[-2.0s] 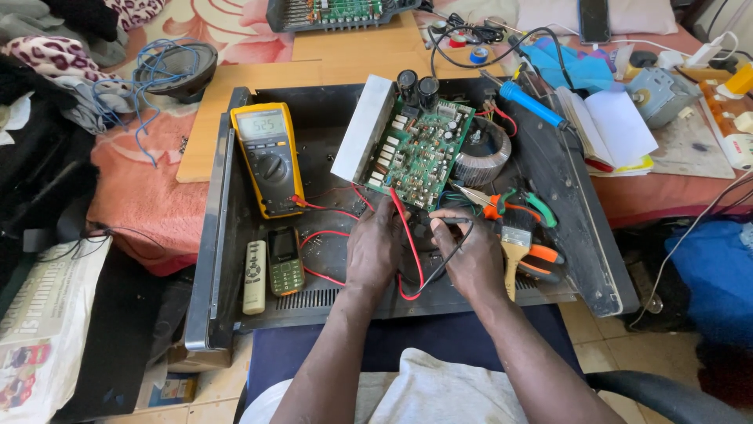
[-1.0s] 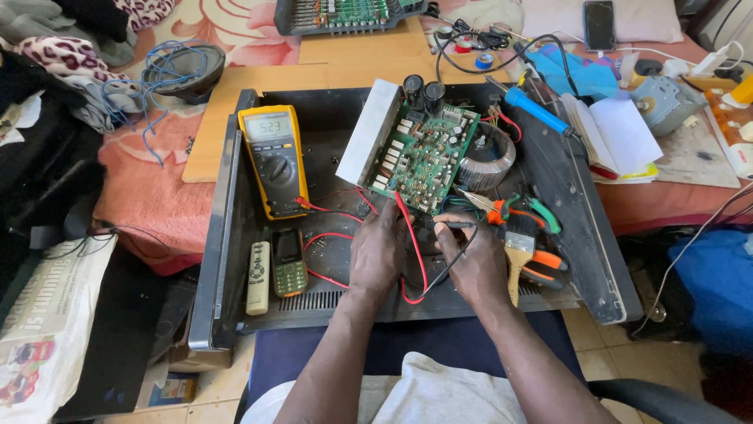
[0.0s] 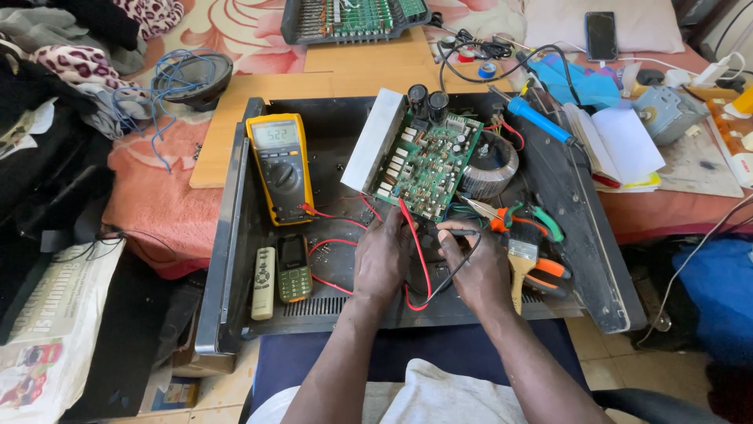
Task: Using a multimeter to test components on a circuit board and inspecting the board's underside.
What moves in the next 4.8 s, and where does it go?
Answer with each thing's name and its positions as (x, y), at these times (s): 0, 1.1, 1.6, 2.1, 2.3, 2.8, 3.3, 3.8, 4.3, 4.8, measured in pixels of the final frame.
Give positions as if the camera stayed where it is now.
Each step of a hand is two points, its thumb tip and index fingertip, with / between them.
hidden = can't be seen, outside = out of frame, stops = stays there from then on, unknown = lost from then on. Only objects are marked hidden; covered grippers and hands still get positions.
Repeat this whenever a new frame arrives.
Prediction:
black multimeter probe: (459, 232) (459, 232) (461, 230) (462, 231) (463, 230) (462, 231) (470, 229) (488, 225) stops
right hand: (439, 233)/(435, 228) (440, 233)/(435, 228) (444, 234)/(440, 228) (444, 235)/(440, 229) (444, 235)/(440, 228) (444, 234)/(440, 228) (451, 230)/(446, 223) (470, 224)/(465, 215) (475, 224)/(474, 215) (477, 224)/(474, 216)

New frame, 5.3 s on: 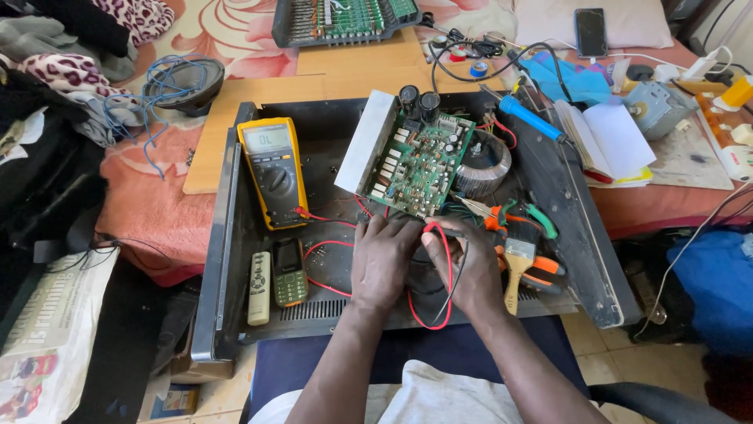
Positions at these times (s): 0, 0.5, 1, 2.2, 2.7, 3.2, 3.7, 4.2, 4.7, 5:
red multimeter probe: (428, 227) (433, 227) (435, 228) (445, 224) (445, 223) (445, 224) (444, 223) (441, 224) (433, 223) (419, 221)
black multimeter probe: (448, 232) (459, 232) (462, 231) (475, 229) (476, 228) (475, 229) (475, 228) (473, 228) (452, 230) (440, 223)
small black transistor: hidden hidden hidden hidden hidden (350, 223) (338, 240) (326, 255) stops
left hand: (428, 236)/(417, 239) (374, 224)/(352, 213) (373, 225)/(361, 223) (403, 238)/(402, 230) (416, 246)/(411, 220) (350, 219)/(340, 211) (353, 232)/(323, 217) (410, 234)/(400, 197) (428, 234)/(431, 217) (420, 232)/(419, 221)
right hand: (425, 235)/(428, 216) (450, 228)/(448, 219) (449, 229)/(448, 220) (461, 225)/(461, 216) (460, 226)/(463, 216) (460, 224)/(463, 215) (460, 226)/(462, 217) (457, 225)/(457, 217) (433, 230)/(432, 221) (439, 230)/(433, 209)

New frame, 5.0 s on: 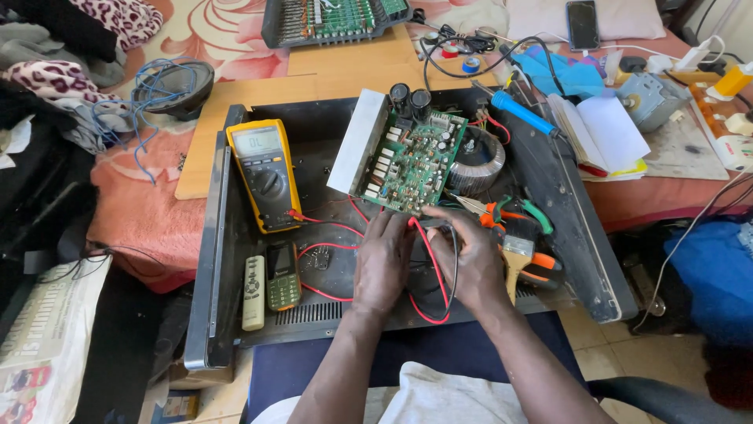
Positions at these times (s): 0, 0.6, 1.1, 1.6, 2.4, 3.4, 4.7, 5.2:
red multimeter probe: (413, 221) (414, 194) (419, 190) (411, 195) (362, 203) (369, 204) (371, 226) (371, 225)
black multimeter probe: (434, 223) (432, 201) (433, 195) (424, 198) (359, 208) (455, 205) (435, 222) (433, 222)
small black transistor: hidden hidden hidden (469, 147) (404, 208) hidden (402, 230) (402, 230)
left hand: (414, 232)/(413, 221) (420, 193)/(423, 181) (429, 187)/(428, 171) (423, 188)/(422, 178) (376, 196)/(372, 194) (379, 198)/(373, 192) (384, 219)/(380, 229) (386, 218)/(382, 226)
right hand: (433, 230)/(426, 209) (466, 159)/(467, 149) (458, 154)/(456, 146) (483, 151)/(479, 150) (423, 204)/(420, 203) (433, 202)/(427, 207) (419, 217)/(418, 215) (415, 221)/(414, 220)

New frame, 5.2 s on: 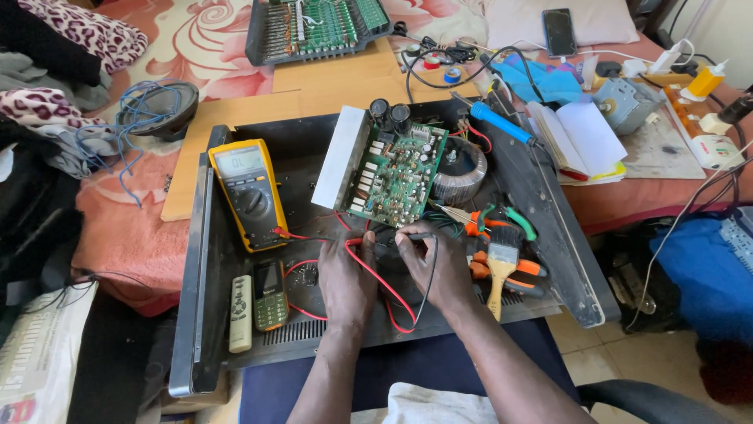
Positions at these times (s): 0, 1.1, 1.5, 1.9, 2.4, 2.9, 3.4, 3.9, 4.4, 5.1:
red multimeter probe: (354, 241) (342, 222) (327, 214) (355, 236) (358, 244) (359, 243) (363, 241) stops
black multimeter probe: (416, 236) (435, 230) (444, 225) (430, 228) (421, 238) stops
left hand: (369, 233)/(366, 241) (348, 229)/(340, 218) (333, 227)/(322, 216) (368, 238)/(360, 229) (371, 249)/(369, 244) (370, 250)/(368, 243) (374, 243)/(372, 238) stops
right hand: (398, 235)/(398, 234) (417, 228)/(411, 223) (435, 223)/(434, 207) (413, 226)/(411, 218) (406, 238)/(402, 231) (407, 241)/(404, 234) stops

